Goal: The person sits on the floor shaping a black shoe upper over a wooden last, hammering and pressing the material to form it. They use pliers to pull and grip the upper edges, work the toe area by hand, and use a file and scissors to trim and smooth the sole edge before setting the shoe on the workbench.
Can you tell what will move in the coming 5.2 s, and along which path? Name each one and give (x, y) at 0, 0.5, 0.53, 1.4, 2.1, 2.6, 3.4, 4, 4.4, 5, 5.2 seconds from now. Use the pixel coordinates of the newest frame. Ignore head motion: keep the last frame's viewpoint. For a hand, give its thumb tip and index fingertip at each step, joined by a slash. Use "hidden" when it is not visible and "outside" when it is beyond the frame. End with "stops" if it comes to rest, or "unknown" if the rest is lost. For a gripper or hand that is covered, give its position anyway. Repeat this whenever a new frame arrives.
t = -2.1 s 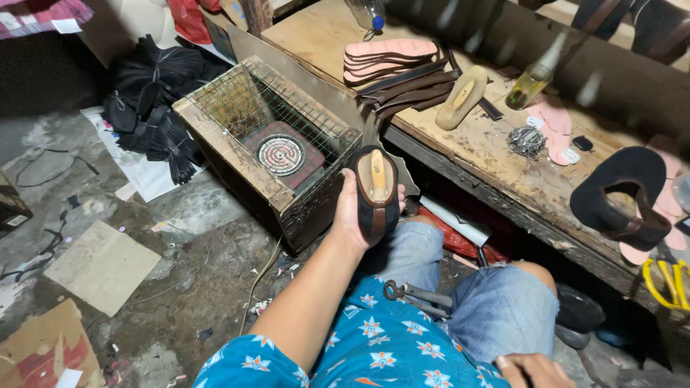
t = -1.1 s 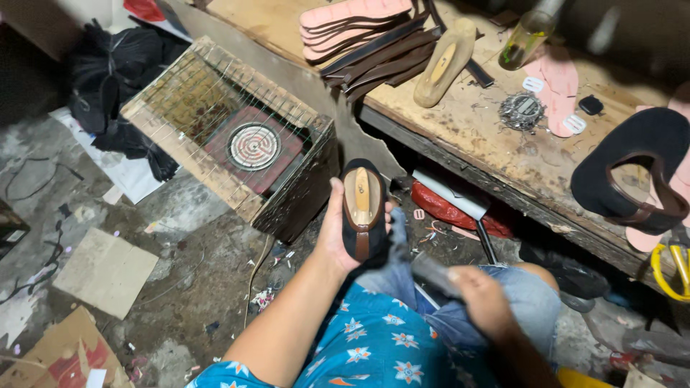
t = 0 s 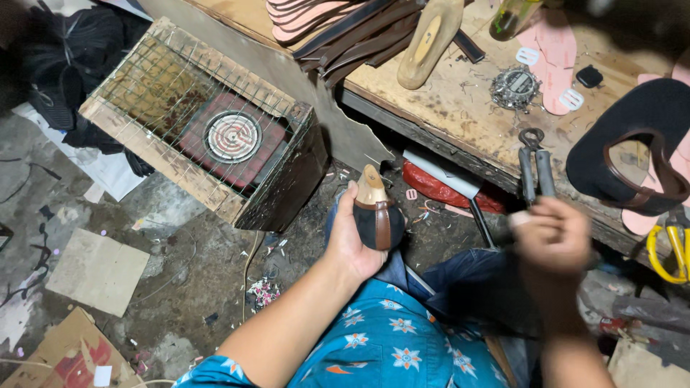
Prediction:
black shoe upper on wooden last: (375, 211) (381, 243) (379, 244) (363, 252) (358, 253) (358, 254) (344, 252) (340, 249) (338, 258) (339, 263) (343, 265)
left hand: (351, 182)/(379, 189) (367, 252)/(333, 210) (369, 265)/(334, 211) (361, 295)/(371, 227) (354, 304)/(364, 226) (355, 307)/(370, 234) (334, 299)/(344, 226) (335, 206)/(350, 167) (330, 177)/(351, 185) (348, 185)/(356, 194) (361, 189)/(360, 199)
right hand: (521, 217)/(543, 200) (379, 301)/(407, 240) (379, 302)/(405, 243) (365, 305)/(384, 256) (365, 320)/(381, 265) (364, 318)/(379, 269) (366, 288)/(366, 244) (350, 233)/(359, 193) (367, 227)/(356, 204) (360, 223)/(359, 208) (375, 224)/(369, 219)

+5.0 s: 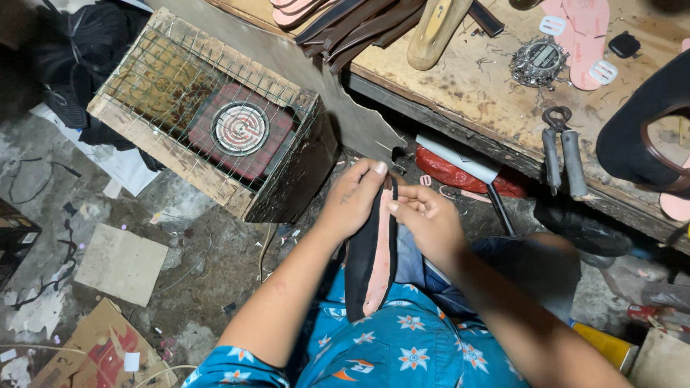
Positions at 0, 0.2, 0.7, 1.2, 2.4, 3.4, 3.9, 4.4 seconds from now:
left hand: (381, 169)/(388, 178) (393, 173)/(390, 184) (391, 171)/(384, 182) (400, 174)/(385, 179) (390, 176)/(387, 184) (387, 178)/(385, 187) (390, 179)/(386, 188) (366, 289)/(379, 244)
right hand: (391, 207)/(389, 192) (404, 209)/(398, 204) (402, 208)/(400, 200) (402, 204)/(411, 191) (402, 206)/(402, 196) (398, 198)/(403, 194) (399, 217)/(397, 224) (418, 221)/(413, 228)

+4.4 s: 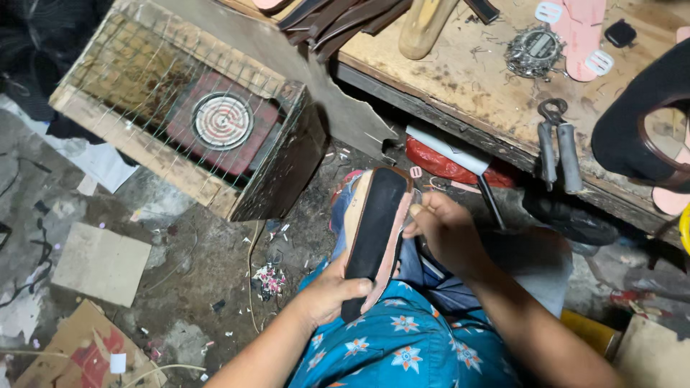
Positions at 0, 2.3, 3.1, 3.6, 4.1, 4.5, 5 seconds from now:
black shoe upper on wooden last: (374, 239) (204, 121) (202, 120) (197, 116) (157, 167) (164, 227) (312, 138)
wooden-handled cobbler's hammer: hidden hidden hidden (515, 201) (481, 67) (454, 24) (463, 34)
left hand: (367, 278)/(377, 233) (159, 143)/(172, 134) (158, 147)/(174, 142) (190, 138)/(178, 134) (191, 174)/(143, 161) (170, 258)/(170, 223) (316, 164)/(282, 73)

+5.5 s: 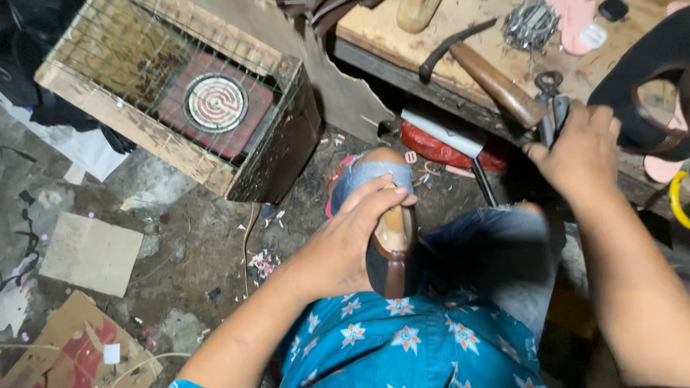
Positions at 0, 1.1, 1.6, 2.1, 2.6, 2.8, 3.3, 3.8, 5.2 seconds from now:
black shoe upper on wooden last: (392, 242) (376, 173) (387, 183) (390, 177) (402, 232) (397, 243) (362, 188) (362, 175) (380, 173)
gray-handled pincer pliers: (552, 112) (403, 229) (431, 228) (408, 211) (403, 217) (401, 219) (395, 226) (378, 199) (406, 210)
left hand: (403, 285)/(402, 191) (361, 139)/(372, 133) (396, 177)/(399, 165) (388, 163)/(390, 153) (434, 286)/(388, 195) (429, 317)/(382, 215) (375, 217)/(364, 166) (349, 179)/(353, 150) (384, 199)/(396, 164)
right hand: (535, 150)/(574, 107) (395, 244)/(376, 210) (428, 252)/(418, 241) (390, 210)/(394, 208) (401, 261)/(387, 242) (399, 289)/(393, 268) (386, 233)/(394, 221) (368, 221)/(373, 200) (395, 218)/(403, 207)

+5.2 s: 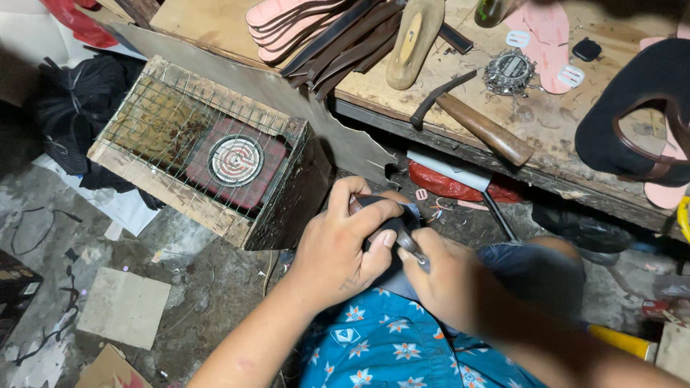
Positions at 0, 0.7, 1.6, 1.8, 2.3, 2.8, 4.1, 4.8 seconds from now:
black shoe upper on wooden last: (383, 218) (371, 220) (368, 223) (360, 218) (364, 218) (369, 221) (352, 218) (344, 222)
gray-handled pincer pliers: (412, 249) (378, 254) (372, 260) (362, 262) (372, 289) (377, 256) (362, 262) (351, 260)
left hand: (389, 241)/(396, 208) (362, 231)/(365, 202) (353, 233)/(357, 209) (339, 215)/(339, 193) (340, 222)/(340, 193) (359, 238)/(357, 207) (332, 227)/(313, 195) (328, 230)/(298, 200)
right hand: (404, 256)/(412, 245) (374, 271)/(381, 247) (371, 282)/(375, 261) (361, 288)/(366, 268) (370, 301)/(346, 287) (366, 264)/(367, 257) (348, 278)/(334, 268) (361, 286)/(356, 268)

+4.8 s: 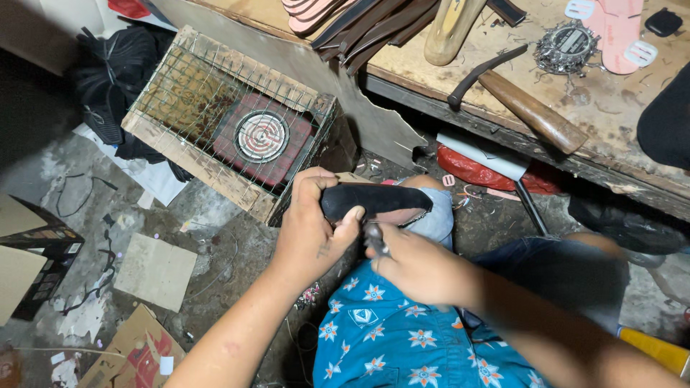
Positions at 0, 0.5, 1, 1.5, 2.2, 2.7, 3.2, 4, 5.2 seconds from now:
black shoe upper on wooden last: (375, 204) (377, 206) (366, 202) (369, 210) (373, 190) (408, 154) (419, 251) (428, 269) (425, 270)
gray-handled pincer pliers: (377, 242) (387, 259) (372, 264) (386, 267) (471, 273) hidden hidden hidden hidden
left hand: (357, 210)/(329, 178) (360, 220)/(332, 183) (344, 199)/(317, 176) (354, 218)/(319, 190) (369, 204)/(330, 151) (412, 149)/(393, 70) (435, 222)/(431, 160) (442, 317)/(426, 223) (432, 288)/(396, 222)
right hand: (386, 269)/(381, 251) (377, 257)/(371, 253) (359, 254)/(346, 250) (364, 257)/(365, 264) (473, 293)/(476, 272) (522, 294)/(531, 279) (470, 318)/(461, 290) (426, 247)/(423, 214) (429, 245)/(422, 210)

